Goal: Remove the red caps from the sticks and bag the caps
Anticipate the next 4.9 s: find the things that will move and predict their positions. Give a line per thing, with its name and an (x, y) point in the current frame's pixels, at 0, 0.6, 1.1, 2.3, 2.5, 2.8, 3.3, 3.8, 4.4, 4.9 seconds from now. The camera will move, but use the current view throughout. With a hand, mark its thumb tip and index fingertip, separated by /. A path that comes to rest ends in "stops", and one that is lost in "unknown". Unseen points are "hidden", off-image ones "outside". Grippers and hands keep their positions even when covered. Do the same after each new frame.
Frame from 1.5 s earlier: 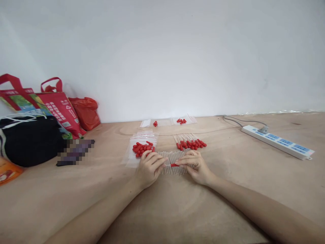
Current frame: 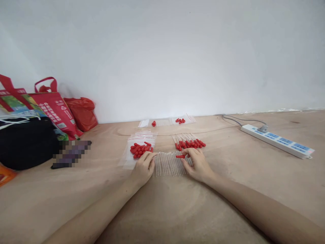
red cap: (180, 157) (175, 162) (141, 145) hidden hidden hidden hidden hidden hidden hidden
red cap: hidden hidden (187, 145) (174, 162) (174, 163) (174, 167) (175, 169) (197, 150) (194, 155) (194, 155)
clear glass stick: hidden hidden hidden (162, 162) (163, 163) (163, 167) (165, 169) (154, 154) (155, 164) hidden
left hand: (153, 159)/(158, 155) (166, 169)/(167, 160) (147, 144)/(147, 144) (164, 164)/(167, 159) (164, 164)/(166, 164) (164, 166)/(165, 168) (161, 166)/(162, 170) (150, 159)/(158, 154) (160, 175)/(161, 164) (161, 172)/(164, 162)
right hand: (184, 159)/(181, 156) (177, 165)/(179, 164) (185, 151)/(185, 151) (178, 163)/(174, 160) (175, 167)/(173, 163) (175, 168)/(175, 168) (179, 170)/(179, 171) (198, 149)/(200, 151) (196, 146)/(197, 146) (196, 143)/(194, 143)

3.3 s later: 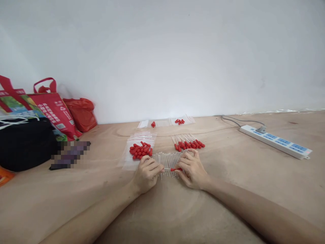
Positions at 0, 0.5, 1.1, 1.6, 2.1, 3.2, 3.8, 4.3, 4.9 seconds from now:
red cap: (174, 169) (196, 150) (193, 155) stops
clear glass stick: (164, 169) (153, 155) (155, 165) hidden hidden hidden hidden hidden hidden
red cap: hidden hidden (197, 144) (194, 143) (174, 161) (175, 170) (176, 172) (176, 173) (193, 154)
clear glass stick: hidden hidden hidden hidden (163, 160) (165, 170) (166, 172) (166, 172) (153, 157)
left hand: (160, 167)/(162, 171) (150, 160)/(157, 155) (160, 176)/(160, 165) (160, 173)/(163, 162) (160, 165)/(165, 156) (164, 168)/(165, 171) (164, 169)/(165, 172) (164, 170)/(165, 173) (149, 162)/(154, 158)
right hand: (179, 170)/(179, 172) (198, 150)/(200, 152) (196, 147)/(196, 147) (195, 144)/(194, 144) (180, 161)/(176, 160) (178, 172)/(177, 174) (179, 174)/(178, 177) (179, 174)/(178, 177) (195, 154)/(190, 153)

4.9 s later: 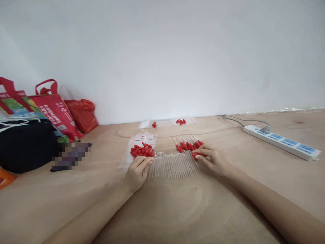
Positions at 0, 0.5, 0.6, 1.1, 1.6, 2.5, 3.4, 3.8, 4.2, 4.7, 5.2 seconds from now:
red cap: hidden hidden hidden hidden (206, 145) (200, 145) (179, 167) (178, 171) (192, 158) (204, 150) (203, 152)
clear glass stick: hidden hidden hidden hidden (198, 139) (191, 140) (169, 169) (167, 172) (161, 166) (162, 154) (166, 162)
left hand: (150, 163)/(155, 159) (155, 159)/(159, 159) (158, 162)/(161, 163) (163, 181)/(166, 163) (159, 181)/(165, 159) (157, 162)/(161, 152) (170, 170)/(171, 168) (168, 170)/(166, 172) (159, 166)/(159, 167) (157, 158)/(162, 155) (166, 168)/(171, 166)
right hand: (198, 155)/(192, 154) (201, 154)/(201, 155) (199, 154)/(199, 155) (196, 155)/(199, 156) (202, 146)/(203, 146) (198, 146)/(197, 148) (180, 168)/(177, 166) (180, 171)/(180, 172) (193, 160)/(189, 159) (204, 151)/(204, 150) (202, 152)/(202, 154)

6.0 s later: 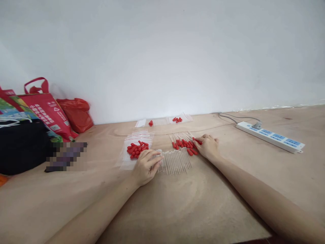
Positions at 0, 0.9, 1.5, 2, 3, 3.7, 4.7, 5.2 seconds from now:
red cap: (198, 141) (173, 161) (173, 165) (175, 167) (199, 148) hidden hidden hidden
clear glass stick: (189, 136) (163, 163) (164, 166) (165, 168) (162, 154) (165, 161) hidden hidden
red cap: hidden hidden hidden hidden hidden (197, 142) (181, 150) (174, 164)
clear glass stick: hidden hidden hidden hidden hidden hidden (169, 150) (164, 164)
left hand: (159, 161)/(164, 158) (164, 162)/(165, 163) (165, 164)/(164, 166) (165, 165)/(165, 167) (159, 159)/(163, 157) (170, 172)/(169, 163) (164, 161)/(166, 153) (166, 164)/(166, 164)
right hand: (194, 141)/(195, 141) (175, 165)/(171, 159) (175, 166)/(175, 168) (177, 169)/(176, 169) (200, 149)/(200, 149) (201, 145)/(200, 148) (185, 151)/(182, 151) (173, 166)/(172, 163)

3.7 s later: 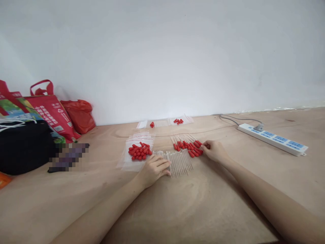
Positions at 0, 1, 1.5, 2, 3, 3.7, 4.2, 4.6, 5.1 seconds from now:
red cap: (199, 144) (183, 152) (176, 166) (175, 167) (203, 147) hidden hidden hidden hidden
clear glass stick: hidden (171, 151) (166, 166) (165, 167) (172, 154) hidden hidden hidden hidden
red cap: hidden (201, 143) (201, 143) (201, 143) (201, 143) (202, 142) (197, 140) (176, 161) (176, 165)
clear glass stick: hidden hidden (194, 138) (194, 138) (194, 138) (194, 137) (188, 137) (167, 163) (166, 166)
left hand: (172, 173)/(171, 165) (166, 162)/(168, 155) (168, 165)/(168, 165) (167, 166)/(167, 168) (170, 158)/(173, 161) (181, 177)/(177, 162) (168, 165)/(165, 152) (169, 164)/(171, 162) (168, 164)/(169, 167)
right hand: (203, 147)/(201, 149) (187, 153)/(184, 153) (175, 167)/(173, 165) (177, 167)/(178, 169) (204, 147)/(205, 147) (201, 142)/(204, 142) (197, 142)/(195, 141) (179, 162)/(176, 161) (179, 166)/(178, 167)

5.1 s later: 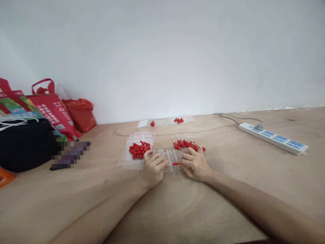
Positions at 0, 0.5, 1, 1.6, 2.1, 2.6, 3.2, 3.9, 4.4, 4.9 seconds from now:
red cap: (176, 163) (177, 165) (197, 144) (202, 145) hidden hidden hidden hidden hidden hidden
clear glass stick: (166, 164) (167, 165) (163, 161) (164, 154) (173, 160) hidden hidden hidden hidden hidden
red cap: hidden hidden hidden hidden hidden hidden (196, 141) (179, 165) (174, 168) (187, 155)
clear glass stick: hidden hidden hidden hidden hidden hidden hidden (168, 164) (164, 169) (157, 162)
left hand: (168, 163)/(169, 165) (168, 163)/(169, 167) (161, 162)/(162, 163) (163, 155)/(166, 154) (179, 167)/(176, 163) (173, 176)/(172, 164) (161, 166)/(163, 162) (166, 166)/(168, 159) (164, 166)/(165, 169) (155, 162)/(156, 164)
right hand: (178, 165)/(178, 165) (180, 166)/(179, 168) (197, 148)/(194, 146) (201, 142)/(203, 145) (203, 143)/(204, 146) (202, 142)/(203, 143) (194, 142)/(197, 146) (178, 166)/(179, 166) (175, 169)/(177, 170) (188, 157)/(186, 157)

